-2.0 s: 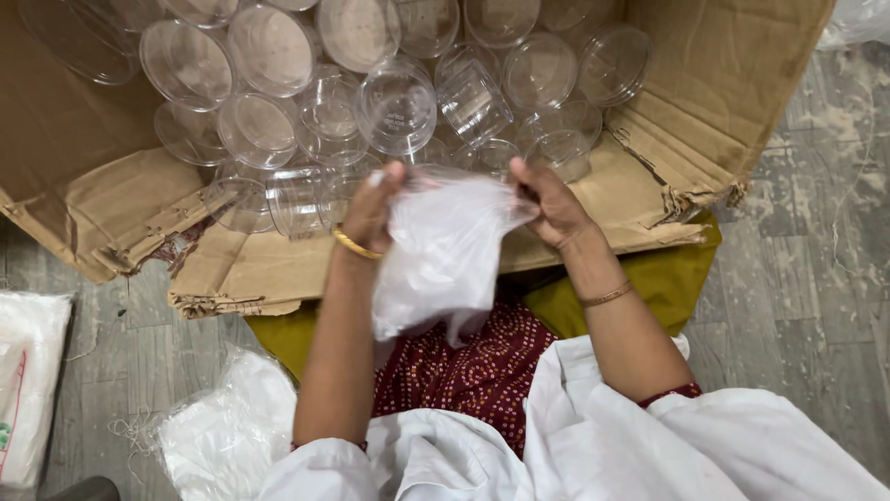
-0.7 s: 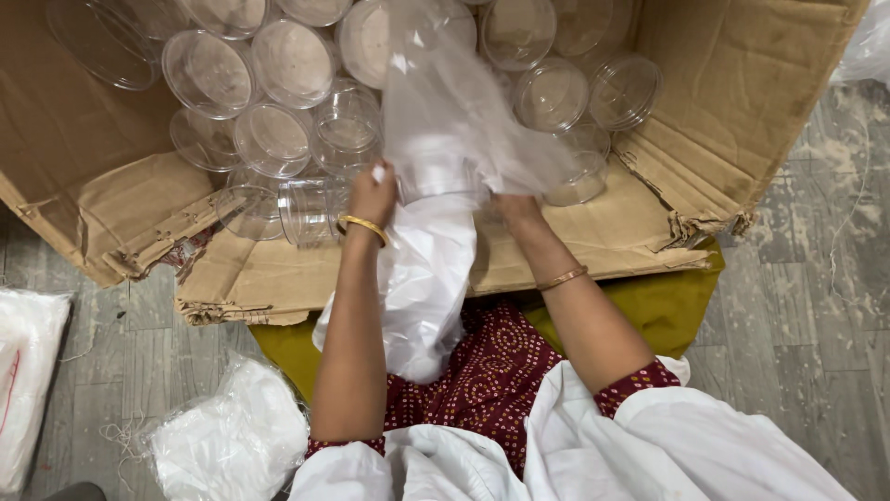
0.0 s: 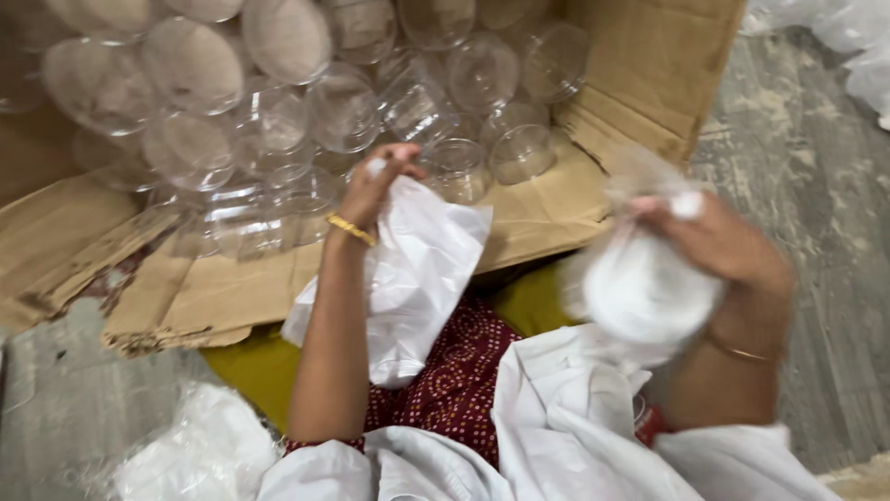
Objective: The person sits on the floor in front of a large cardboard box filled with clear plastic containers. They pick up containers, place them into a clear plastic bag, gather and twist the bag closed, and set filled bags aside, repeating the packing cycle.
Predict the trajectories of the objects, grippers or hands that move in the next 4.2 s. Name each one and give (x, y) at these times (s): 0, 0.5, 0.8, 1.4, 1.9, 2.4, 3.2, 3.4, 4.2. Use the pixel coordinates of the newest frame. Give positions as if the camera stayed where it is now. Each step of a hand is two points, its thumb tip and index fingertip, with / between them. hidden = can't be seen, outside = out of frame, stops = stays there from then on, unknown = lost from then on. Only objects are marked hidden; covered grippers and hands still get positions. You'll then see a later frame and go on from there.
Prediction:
bunch of thin white plastic bags: (410, 271) (411, 268) (418, 266) (419, 277) (398, 263) (388, 226) (371, 249) (442, 244) (437, 235)
clear plastic container: (647, 289) (760, 69) hidden hidden hidden hidden hidden hidden hidden
clear plastic container: (414, 100) (414, 100) (414, 100) (414, 100) (414, 100) (459, 137) (530, 286) (694, 290) hidden
clear plastic bag: (642, 264) (747, 94) hidden hidden hidden hidden hidden hidden hidden
clear plastic bag: hidden hidden hidden (439, 215) (439, 216) (442, 193) (487, 287) (667, 277) (835, 73)
left hand: (408, 155)/(417, 153) (411, 166)/(416, 155) (408, 151)/(426, 161) (419, 170)/(420, 169) (407, 121)/(394, 124) (420, 106)/(418, 106) (506, 158)/(507, 169) (490, 159)/(501, 171) (464, 133)/(480, 149)
right hand: (641, 208)/(625, 214) (847, 105)/(829, 101) (578, 154)/(555, 156) (454, 183)/(451, 180) (534, 126)/(531, 130) (497, 121)/(499, 115) (540, 199)/(493, 218) (708, 212)/(685, 227) (548, 180)/(534, 184)

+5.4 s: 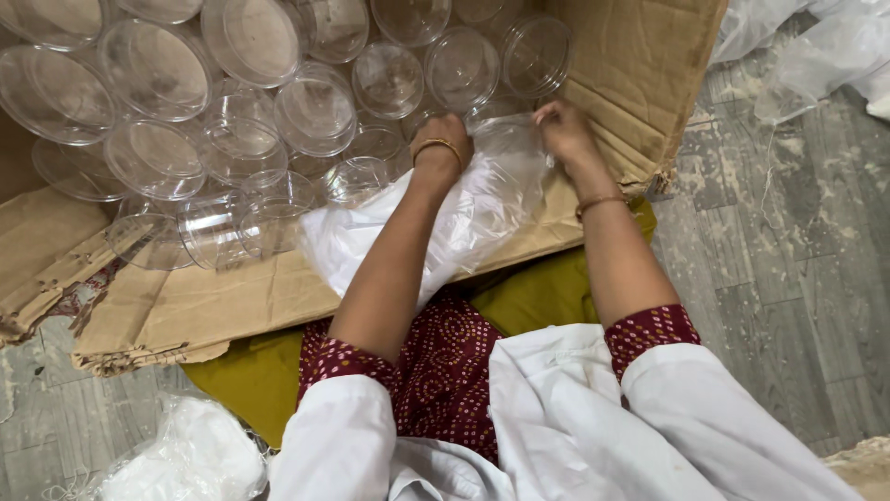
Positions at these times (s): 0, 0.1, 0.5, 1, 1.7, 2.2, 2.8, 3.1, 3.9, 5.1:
bunch of thin white plastic bags: (389, 237) (391, 237) (381, 252) (382, 269) (420, 236) (431, 228) (426, 244) (388, 258) (361, 269) (294, 168)
clear plastic container: (506, 146) (505, 146) (463, 139) (469, 178) (839, 51) hidden hidden hidden hidden hidden
clear plastic container: (427, 167) (427, 167) (427, 167) (427, 167) (427, 167) (427, 167) (427, 167) (427, 167) (460, 183) (422, 247)
clear plastic bag: (489, 188) (491, 188) (454, 188) (453, 191) (846, 56) hidden hidden hidden hidden hidden
clear plastic bag: hidden hidden hidden hidden hidden hidden (460, 188) (441, 216) (454, 223) (417, 216)
left hand: (470, 131)/(457, 126) (470, 135)/(461, 131) (416, 112)/(414, 111) (428, 129)/(434, 117) (431, 133)/(444, 140) (430, 110)/(453, 140) (451, 148)/(448, 152) (391, 170)/(400, 177) (422, 188)/(418, 169) (463, 155)/(467, 139)
right hand: (532, 112)/(527, 112) (526, 123)/(521, 118) (493, 106)/(485, 107) (489, 117)/(439, 143) outside (612, 107)/(604, 96) (492, 144)/(478, 145) (515, 173)/(508, 189) (507, 179)/(488, 155) (418, 257)/(414, 186)

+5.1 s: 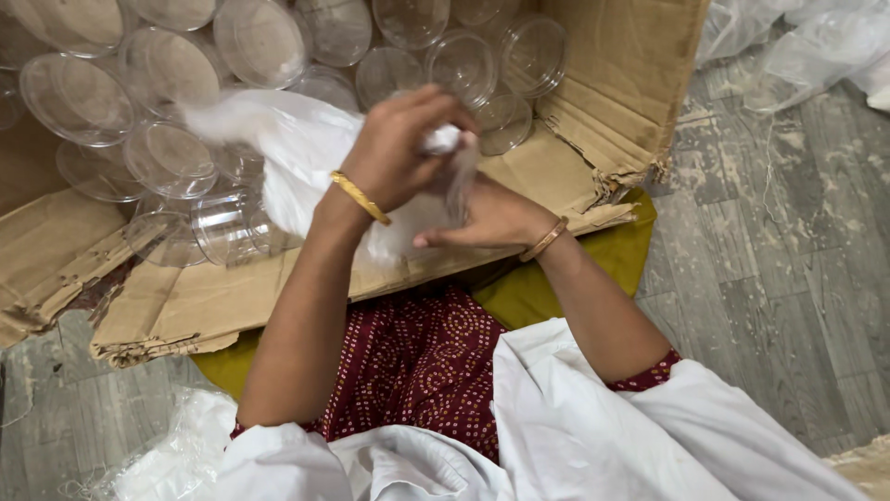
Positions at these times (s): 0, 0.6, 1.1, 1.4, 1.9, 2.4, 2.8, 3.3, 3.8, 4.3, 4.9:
bunch of thin white plastic bags: (299, 153) (294, 264) (309, 260) (321, 253) (327, 257) (272, 288) (274, 280) (318, 257) (314, 258) (303, 271) (343, 274)
clear plastic container: (417, 216) (763, 161) (786, 68) hidden hidden hidden hidden hidden hidden hidden hidden
clear plastic container: (358, 178) (358, 178) (358, 178) (358, 178) (358, 178) (358, 178) (354, 186) (426, 170) (429, 174) (430, 291) (756, 168)
clear plastic bag: (417, 202) (785, 155) (789, 64) hidden hidden hidden hidden hidden hidden hidden hidden
clear plastic bag: hidden hidden hidden hidden (379, 204) (378, 241) (384, 243) (432, 219) (435, 221) (427, 270) (755, 181)
left hand: (459, 140)/(463, 124) (355, 171)/(337, 173) (343, 144)/(354, 156) (347, 130)/(369, 151) (366, 158)/(367, 161) (344, 207)/(331, 219) (331, 195)/(322, 195) (403, 162)/(388, 153) (402, 167)/(398, 162) (436, 150)/(436, 146) (408, 191)/(411, 192)
right hand: (419, 242)/(415, 175) (835, 72)/(800, 101) outside/(839, 2) (412, 189)/(411, 161) (413, 151)/(403, 151) (414, 167)/(411, 162) (405, 179)/(370, 159) (455, 145)/(445, 135) (440, 151)/(437, 150) (417, 222)/(401, 233) (832, 194)/(770, 197)

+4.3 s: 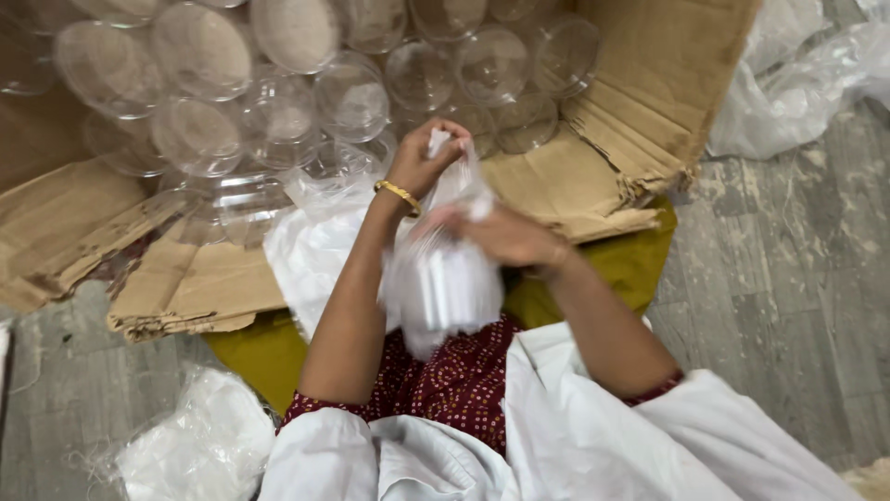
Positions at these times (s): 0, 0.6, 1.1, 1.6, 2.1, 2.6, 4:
bunch of thin white plastic bags: (320, 257) (358, 264) (366, 260) (172, 356) (215, 272) (285, 280) (289, 294)
clear plastic container: (452, 285) (774, 191) (788, 46) hidden hidden hidden hidden
clear plastic container: hidden hidden hidden (354, 181) (342, 180) (435, 152) (361, 178)
clear plastic container: hidden hidden hidden (275, 202) (281, 196) (338, 168) (338, 168)
clear plastic bag: (445, 264) (777, 198) (799, 28) hidden hidden hidden hidden
left hand: (460, 146)/(460, 141) (427, 185)/(430, 187) (429, 182)/(434, 186) (145, 294)/(138, 272) (297, 219)/(258, 196) (318, 207)/(299, 189) (319, 192)/(324, 185)
right hand: (442, 215)/(422, 226) (856, 215)/(791, 215) outside/(830, 6) (767, 8)/outside (360, 197)/(341, 150) (443, 160)/(460, 125) (366, 201)/(357, 199)

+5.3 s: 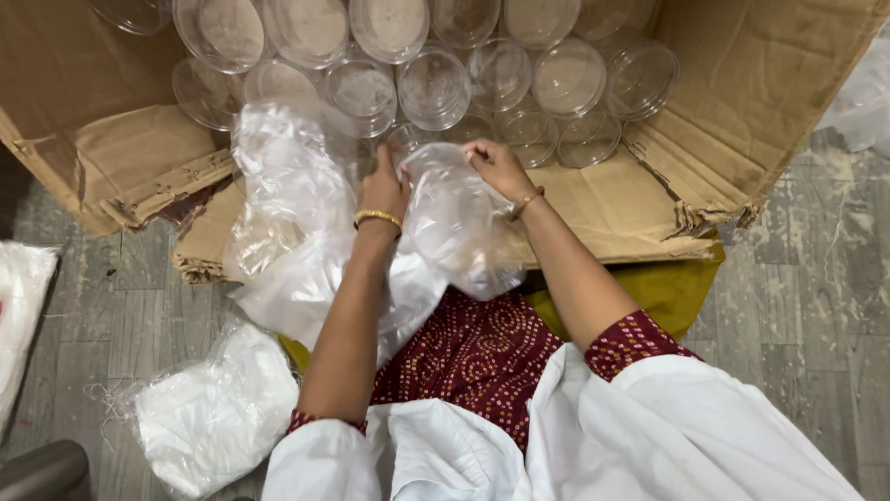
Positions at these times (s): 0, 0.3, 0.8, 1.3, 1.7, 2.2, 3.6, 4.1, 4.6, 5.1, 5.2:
bunch of thin white plastic bags: (313, 250) (338, 251) (347, 251) (374, 248) (381, 252) (377, 259) (345, 241) (423, 200) (401, 209) (420, 217) (424, 213)
clear plastic container: (439, 177) (455, 182) (485, 312) (758, 292) hidden hidden hidden hidden hidden hidden hidden
clear plastic container: (403, 143) (403, 143) (403, 143) (403, 143) (403, 143) (403, 143) (424, 260) (448, 276) (430, 280) (468, 298) (475, 297)
red tape roll: hidden hidden hidden (682, 446) (682, 446) (682, 446) (682, 446) (682, 446) (657, 422) (818, 105) (803, 68)
clear plastic bag: (459, 223) (473, 134) (473, 290) (802, 286) hidden hidden hidden hidden hidden hidden hidden
clear plastic bag: hidden hidden hidden hidden hidden (436, 235) (406, 274) (427, 249) (411, 262) (452, 287) (459, 287)
left hand: (409, 162)/(396, 141) (408, 182)/(403, 177) (457, 165)/(453, 155) (407, 162)/(410, 153) (412, 164)/(415, 159) (428, 176)/(426, 185) (404, 175)/(396, 165) (401, 206)/(424, 187) (406, 172)/(410, 196) (441, 226)/(450, 251) (449, 231)/(458, 253)
right hand: (457, 149)/(453, 143) (466, 180)/(460, 170) (458, 246)/(453, 266) (842, 234)/(809, 253) (847, 146)/(817, 143) (457, 183)/(453, 178) (448, 172)/(424, 178) (839, 378)/(876, 362) (633, 393)/(628, 393) (776, 141)/(787, 130) (757, 100)/(768, 89)

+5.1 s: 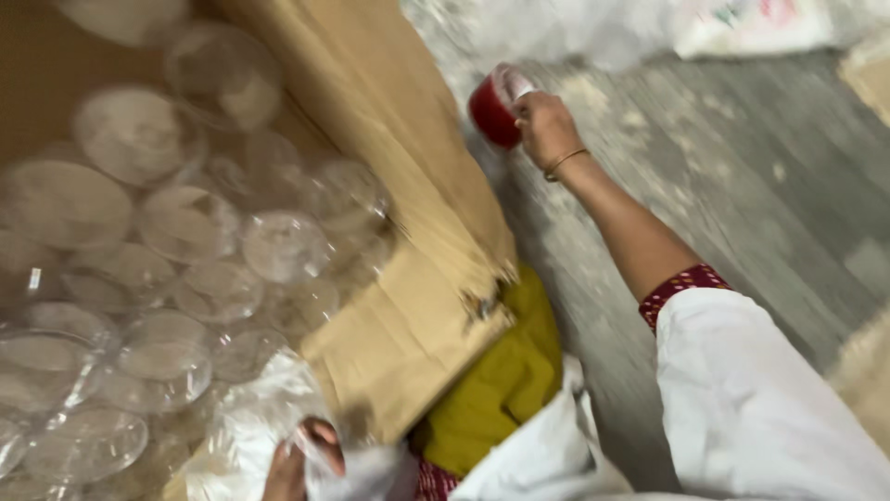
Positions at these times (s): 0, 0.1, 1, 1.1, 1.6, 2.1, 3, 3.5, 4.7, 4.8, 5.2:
bunch of thin white plastic bags: (271, 438) (273, 428) (276, 485) outside outside outside outside outside outside outside outside
clear plastic container: (373, 476) (375, 476) (400, 479) (437, 490) (645, 199) hidden hidden hidden hidden hidden hidden
clear plastic container: hidden hidden hidden hidden (203, 310) (203, 310) (251, 292) (340, 295) (245, 374) stops
clear plastic container: hidden hidden hidden hidden outside outside (202, 458) outside stops
red tape roll: (501, 107) (469, 73) hidden hidden hidden hidden hidden hidden hidden hidden hidden
clear plastic bag: (355, 470) (357, 471) (392, 482) (410, 485) (658, 187) (554, 48) hidden hidden hidden hidden hidden
clear plastic bag: hidden hidden hidden hidden hidden hidden hidden hidden (327, 464) (321, 459) (328, 416)
left hand: (298, 428)/(330, 432) (311, 421)/(340, 425) (360, 429)/(370, 414) (351, 439)/(366, 420) outside outside (266, 414)/(208, 397) outside (245, 414)/(243, 411) (248, 412)/(251, 407) (248, 393)/(235, 397)
right hand: (518, 118)/(519, 102) (478, 90)/(478, 75) (418, 456)/(353, 371) (386, 455)/(351, 392) (698, 161)/(696, 176) (584, 42)/(577, 37) (252, 298)/(241, 292) (337, 274)/(330, 263) (272, 392)/(270, 388) (264, 386)/(263, 386) (305, 327)/(302, 322)

